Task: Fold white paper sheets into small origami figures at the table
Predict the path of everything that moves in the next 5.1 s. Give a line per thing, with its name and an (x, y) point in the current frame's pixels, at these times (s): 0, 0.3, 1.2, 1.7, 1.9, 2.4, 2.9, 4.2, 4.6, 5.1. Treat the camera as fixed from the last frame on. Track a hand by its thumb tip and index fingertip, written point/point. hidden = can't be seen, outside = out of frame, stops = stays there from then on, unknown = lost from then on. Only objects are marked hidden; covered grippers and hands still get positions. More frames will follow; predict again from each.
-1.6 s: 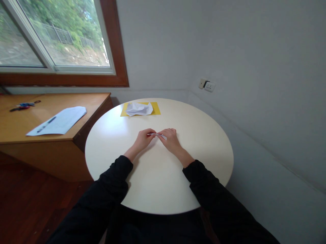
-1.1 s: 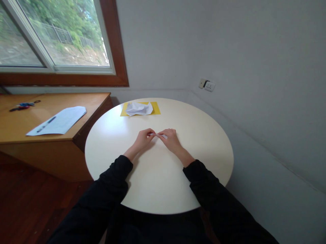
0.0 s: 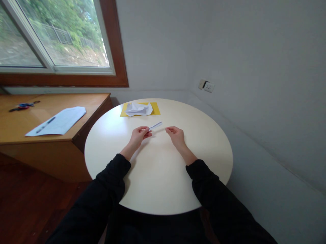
narrow folded white origami piece: (154, 127) (158, 127) (160, 129) (161, 128) (159, 126) (156, 126) (156, 126) (155, 127) (155, 127) (152, 125)
left hand: (149, 127)/(149, 129) (152, 128)/(153, 131) (154, 128)/(155, 134) (156, 132)/(157, 133) (155, 132)/(156, 133) (156, 133)/(157, 133) (158, 132)/(158, 134) (158, 133)/(157, 134) (158, 132)/(157, 135) (156, 131)/(155, 133)
right hand: (166, 129)/(166, 130) (158, 132)/(158, 135) (156, 131)/(157, 136) (157, 131)/(158, 136) (156, 131)/(156, 135) (157, 131)/(158, 132) (158, 131)/(158, 131) (157, 132)/(162, 124) (158, 132)/(163, 123) (157, 131)/(159, 128)

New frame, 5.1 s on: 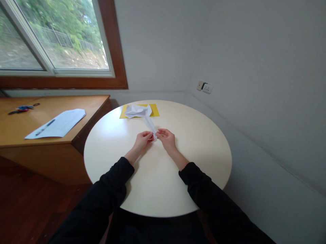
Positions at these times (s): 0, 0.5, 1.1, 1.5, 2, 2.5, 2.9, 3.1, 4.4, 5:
left hand: (155, 133)/(154, 135) (156, 135)/(156, 132) (155, 134)/(153, 130) stops

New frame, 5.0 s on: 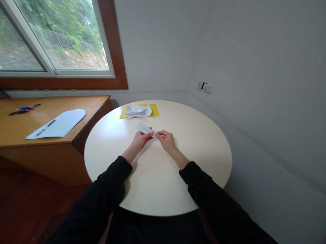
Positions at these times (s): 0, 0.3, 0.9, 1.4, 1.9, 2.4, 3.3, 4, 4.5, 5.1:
narrow folded white origami piece: (146, 129) (147, 129) (152, 129) (151, 128) (152, 129) (152, 129) (154, 131) stops
left hand: (154, 132)/(151, 129) (154, 133)/(150, 127) (153, 133)/(150, 131) (156, 135)/(153, 136) (156, 135)/(153, 136) (156, 135)/(153, 137) (156, 136)/(153, 138) (159, 139)/(155, 136) (158, 138)/(154, 137) (157, 135)/(154, 137)

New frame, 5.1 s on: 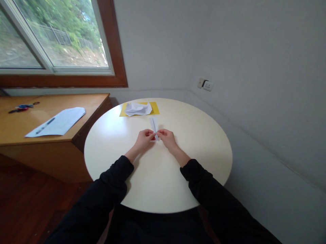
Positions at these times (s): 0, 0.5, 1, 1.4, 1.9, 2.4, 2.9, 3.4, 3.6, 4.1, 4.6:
left hand: (158, 133)/(155, 135) (157, 132)/(155, 135) (156, 133)/(155, 136) (156, 134)/(155, 136) (156, 134)/(154, 136) (156, 134)/(154, 137) (153, 131)/(152, 133) (153, 132)/(154, 132) (154, 132)/(155, 133) (155, 133)/(156, 124) (157, 136)/(157, 124)

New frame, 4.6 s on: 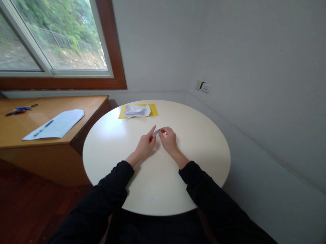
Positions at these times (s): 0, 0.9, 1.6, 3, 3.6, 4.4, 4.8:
narrow folded white origami piece: (158, 131) (184, 139) (184, 138) (191, 123) stops
creased white paper square: (135, 110) (135, 110) (135, 110) (135, 110) (135, 110) (135, 105) (132, 97)
left hand: (155, 139)/(155, 126) (147, 132)/(148, 125) (144, 132)/(144, 126) (143, 132)/(144, 127) (132, 120)/(133, 114) (137, 112)/(137, 108) (134, 110)/(137, 104)
right hand: (160, 131)/(159, 134) (185, 133)/(184, 134) (186, 142)/(190, 145) (193, 123)/(196, 123) (162, 113)/(159, 110) (156, 114)/(150, 109) (156, 112)/(153, 104)

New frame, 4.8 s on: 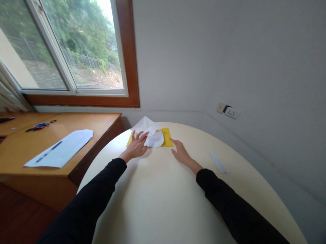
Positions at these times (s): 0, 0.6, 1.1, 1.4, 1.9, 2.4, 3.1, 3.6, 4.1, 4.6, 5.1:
creased white paper square: (145, 127) (164, 147) (173, 160) (179, 163) (168, 181) (167, 182) (168, 185) (161, 179) (159, 180) (160, 178) (161, 181)
left hand: (146, 146)/(150, 138) (152, 171)/(162, 165) (160, 201)/(168, 196) (151, 173)/(155, 173) (165, 196)/(165, 186) (159, 194)/(161, 187) (152, 193)/(151, 180) (144, 191)/(139, 179) (141, 188)/(141, 179) (137, 183)/(140, 174) (146, 187)/(144, 182)
right hand: (173, 149)/(170, 138) (180, 147)/(177, 145) (191, 160)/(191, 157) (197, 174)/(196, 170) (190, 188)/(186, 181) (188, 191)/(187, 178) (190, 190)/(188, 179) (186, 194)/(189, 180) (184, 194)/(181, 187) (184, 193)/(180, 185) (180, 198)/(178, 185)

